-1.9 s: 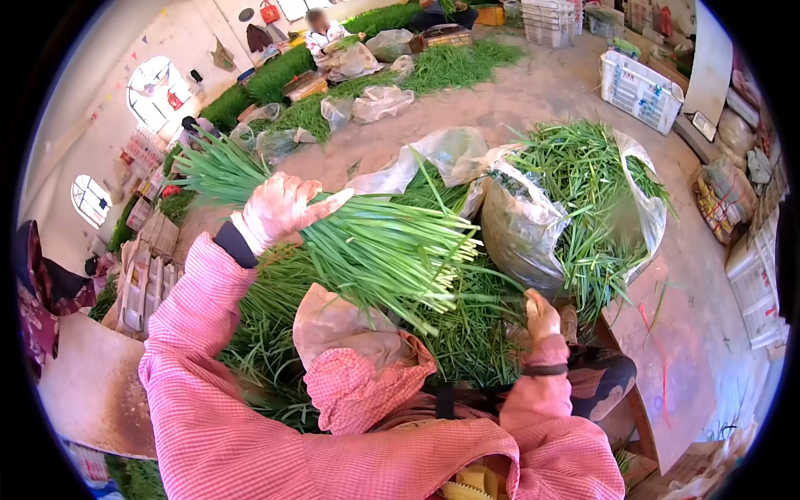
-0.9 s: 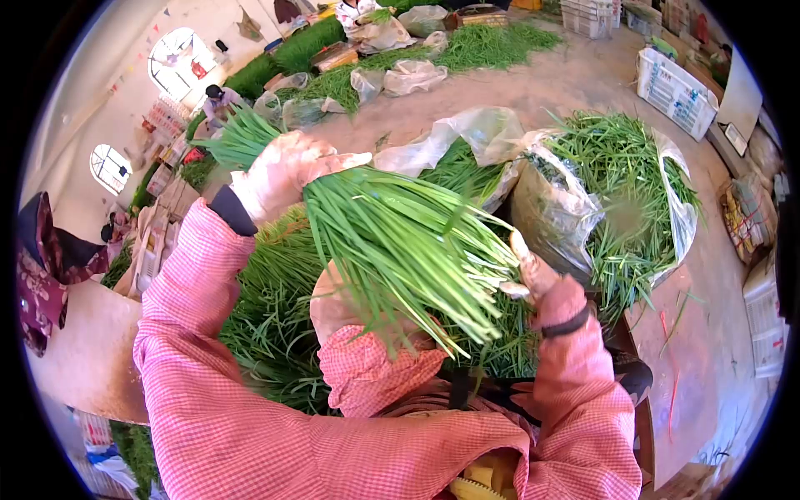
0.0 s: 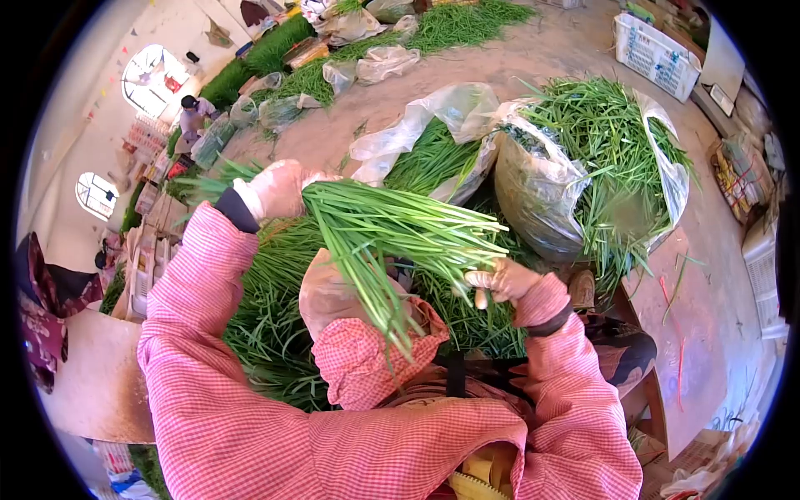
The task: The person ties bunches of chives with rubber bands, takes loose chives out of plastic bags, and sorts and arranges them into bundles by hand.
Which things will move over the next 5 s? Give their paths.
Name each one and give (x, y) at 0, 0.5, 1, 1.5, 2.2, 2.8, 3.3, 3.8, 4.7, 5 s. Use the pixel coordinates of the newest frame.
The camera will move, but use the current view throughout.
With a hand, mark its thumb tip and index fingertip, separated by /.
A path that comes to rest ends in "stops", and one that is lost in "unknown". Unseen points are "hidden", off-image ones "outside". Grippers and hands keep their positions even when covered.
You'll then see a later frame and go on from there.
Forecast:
large bunch of chives: (369, 227) (378, 239) (380, 269) (386, 253) (388, 260) (386, 279) (384, 280) (359, 286) (373, 306) (366, 277)
left hand: (318, 203)/(336, 185) (308, 247)/(323, 227) (322, 304)/(339, 275) (360, 312)/(352, 255) (359, 314)/(346, 257) (344, 311)/(346, 285) (333, 315)/(340, 286) (324, 344)/(331, 342) (326, 363)/(340, 337) (326, 331)/(325, 336)
right hand: (482, 261)/(474, 244) (510, 221)/(499, 229) (469, 242)/(460, 237) (479, 236)/(481, 225) (439, 273)/(443, 254) (546, 218)/(535, 223) (481, 224)/(471, 224) (544, 293)/(564, 257) (477, 256)/(479, 255) (533, 300)/(548, 278)

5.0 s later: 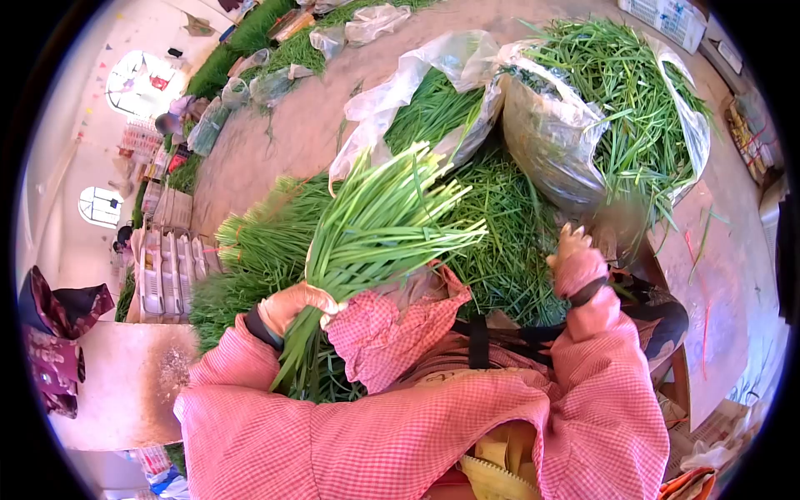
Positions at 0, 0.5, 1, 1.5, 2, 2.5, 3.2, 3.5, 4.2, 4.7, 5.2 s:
large bunch of chives: (369, 244) (416, 254) (445, 301) (449, 306) (447, 307) (436, 305) (433, 302) (413, 303) (416, 302) (434, 289) (457, 313)
left hand: (331, 307)/(330, 313) (357, 310)/(349, 268) (410, 341)/(425, 268) (434, 356)/(428, 297) (435, 352)/(444, 320) (427, 345)/(442, 315) (413, 339)/(431, 319) (417, 364)/(445, 318) (417, 357)/(438, 315) (434, 332)/(404, 284) (422, 353)/(464, 313)
right hand: (555, 257)/(569, 232) (487, 196)/(449, 178) (474, 211)/(417, 219) (491, 181)/(484, 189) (550, 188)/(546, 189) (528, 205)/(541, 202) (491, 342)/(511, 285) (455, 243)/(435, 231) (546, 162)/(537, 168) (468, 238)/(433, 230) (504, 228)/(457, 239)

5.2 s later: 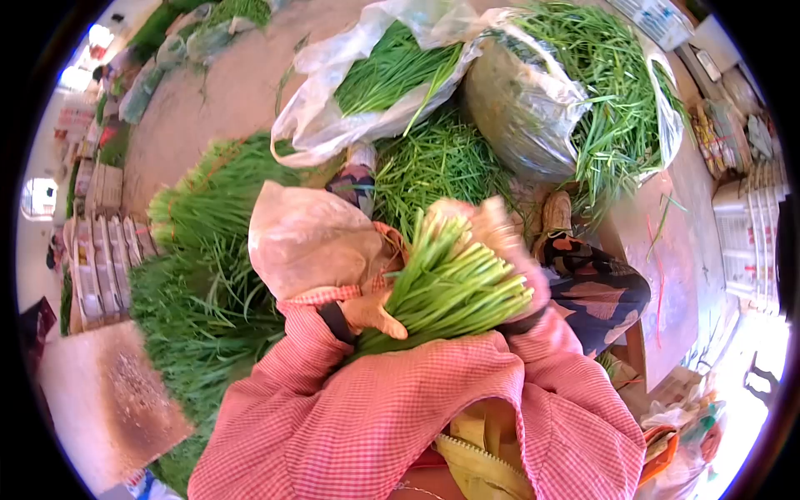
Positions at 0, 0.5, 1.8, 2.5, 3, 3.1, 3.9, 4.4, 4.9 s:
large bunch of chives: (444, 294) (417, 279) (415, 284) (478, 235) (643, 326) (638, 311) (684, 249) stops
smaller bunch of chives: hidden hidden hidden hidden hidden hidden hidden (373, 92) (411, 107)
translucent plastic bag of long chives: (381, 75) (381, 75) (381, 75) (381, 75) (381, 75) (381, 75) (385, 80) (353, 78) (344, 81)
left hand: (405, 339)/(439, 289) (405, 321)/(419, 272) (401, 317)/(415, 282) (473, 290)/(477, 258) (631, 357)/(662, 293) (624, 345)/(647, 298) (301, 134)/(260, 154) (289, 112)/(291, 99) (291, 116)/(296, 103)
right hand: (491, 202)/(437, 211) (482, 241)/(493, 210) (535, 160)/(553, 133) (447, 242)/(453, 220) (696, 284)/(687, 281) (682, 269)/(674, 273) (469, 124)/(436, 86) (387, 85)/(367, 79) (397, 126)/(384, 121)

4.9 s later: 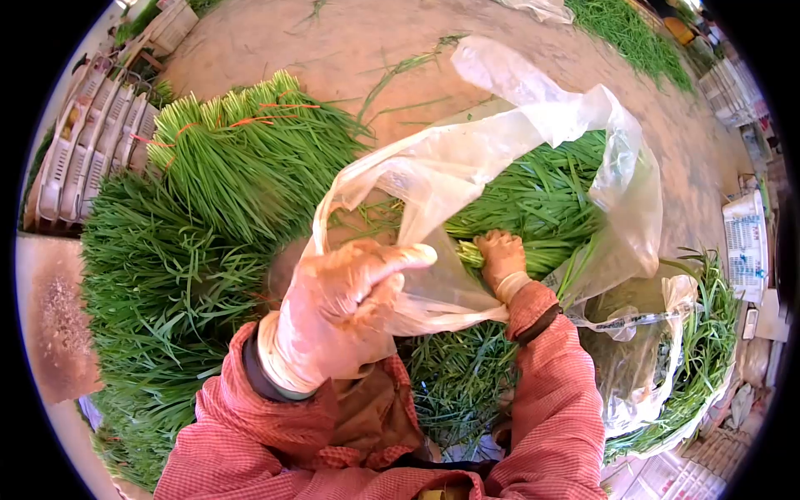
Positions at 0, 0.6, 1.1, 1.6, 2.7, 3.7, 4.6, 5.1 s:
smaller bunch of chives: (519, 254) (569, 226) (564, 267) (567, 278) (505, 301) (506, 300) outside outside
translucent plastic bag of long chives: (494, 206) (529, 210) stops
left hand: (397, 285)/(421, 265) (483, 356)/(499, 284) (525, 335)/(527, 333) (528, 255)/(526, 230) (495, 307)/(508, 302) (494, 299)/(492, 295) outside outside
right hand: (488, 262)/(480, 241) (548, 229)/(547, 203) (549, 278)/(545, 249) (562, 273)/(561, 259) (510, 309)/(500, 272) (510, 299)/(514, 270) outside/(600, 468) outside/(525, 480)

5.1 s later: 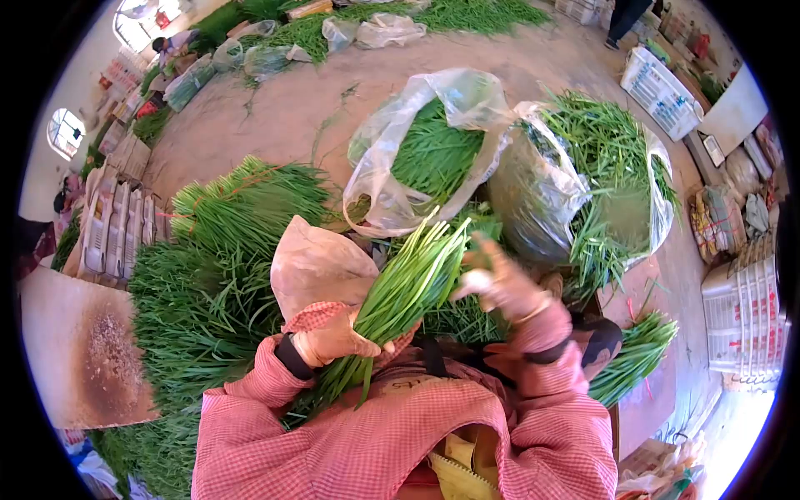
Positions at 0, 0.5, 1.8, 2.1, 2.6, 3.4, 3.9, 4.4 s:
smaller bunch of chives: (394, 300) (409, 294) (422, 320) (440, 320) (429, 298) (406, 288) (394, 294) (396, 288)
left hand: (389, 353)/(402, 326) (398, 337)/(376, 293) (408, 346)/(428, 311) (432, 360)/(457, 331) (420, 364)/(441, 329) (405, 343)/(414, 317) (390, 350)/(399, 319) (382, 335)/(378, 306)
right hand: (466, 273)/(481, 231) (476, 257)/(453, 253) (513, 224)/(472, 211) (471, 286)/(458, 250) (513, 220)/(515, 215) (514, 251)/(536, 224) (544, 233)/(553, 222) (500, 253)/(521, 223)

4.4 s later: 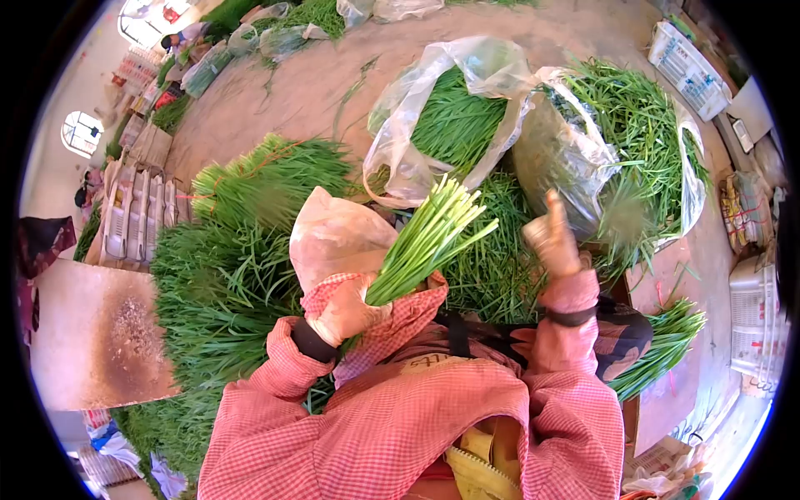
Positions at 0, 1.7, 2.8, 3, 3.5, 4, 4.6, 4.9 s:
smaller bunch of chives: (410, 260) (408, 228) (401, 264) (409, 267) (403, 260) (386, 261) (433, 295) (454, 294)
left hand: (394, 310)/(391, 279) (365, 243)/(381, 218) (377, 299)/(390, 269) (390, 318)/(404, 289) (410, 316)/(415, 297) (382, 324)/(394, 301) (408, 324)/(400, 253) (444, 335)/(455, 311)
right hand: (523, 225)/(546, 193) (524, 214)/(512, 211) (559, 217)/(560, 200) (463, 260)/(472, 243) (504, 248)/(522, 223) (605, 208)/(617, 204) (474, 234)/(434, 226) (530, 192)/(512, 202)

